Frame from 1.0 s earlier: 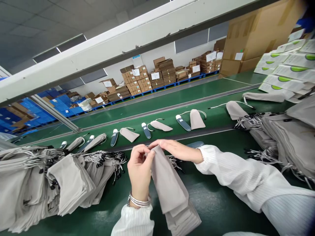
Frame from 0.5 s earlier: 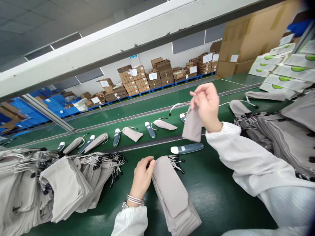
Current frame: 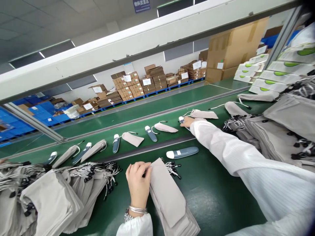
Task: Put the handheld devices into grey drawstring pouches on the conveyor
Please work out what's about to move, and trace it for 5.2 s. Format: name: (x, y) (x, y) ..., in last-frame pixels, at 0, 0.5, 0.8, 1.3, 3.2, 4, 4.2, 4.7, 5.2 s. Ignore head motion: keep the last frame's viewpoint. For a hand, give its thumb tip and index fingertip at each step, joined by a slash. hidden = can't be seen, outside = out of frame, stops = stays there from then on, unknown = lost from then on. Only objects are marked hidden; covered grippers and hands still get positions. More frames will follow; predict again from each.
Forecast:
blue and white handheld device: (184, 123) (162, 138) (160, 141) hidden hidden hidden hidden hidden hidden
grey drawstring pouch: (167, 190) (167, 190) (168, 193) (163, 192) hidden (215, 109) stops
blue and white handheld device: (151, 134) (151, 134) (151, 134) (151, 134) (156, 147) hidden hidden hidden hidden
grey drawstring pouch: hidden hidden hidden hidden outside (180, 118) stops
blue and white handheld device: (116, 144) (116, 144) (116, 144) (116, 144) (116, 144) (116, 144) (158, 130) (145, 121) (144, 165)
grey drawstring pouch: hidden hidden hidden hidden hidden (167, 202) (167, 202) (166, 202) (160, 206)
left hand: (150, 167)/(151, 166) (148, 168)/(150, 171) (150, 169)/(151, 171) (145, 160)/(142, 164) (157, 173)/(156, 175) (147, 179)/(150, 182) (145, 180)/(149, 179) (147, 180)/(149, 181) (144, 173)/(144, 176)
right hand: (180, 123)/(182, 121) (157, 129)/(161, 125) (154, 134)/(157, 128) (151, 153)/(151, 157) (154, 144)/(151, 138) (159, 124)/(157, 117) (155, 131)/(157, 127) (151, 117)/(153, 117) (150, 172)/(146, 165)

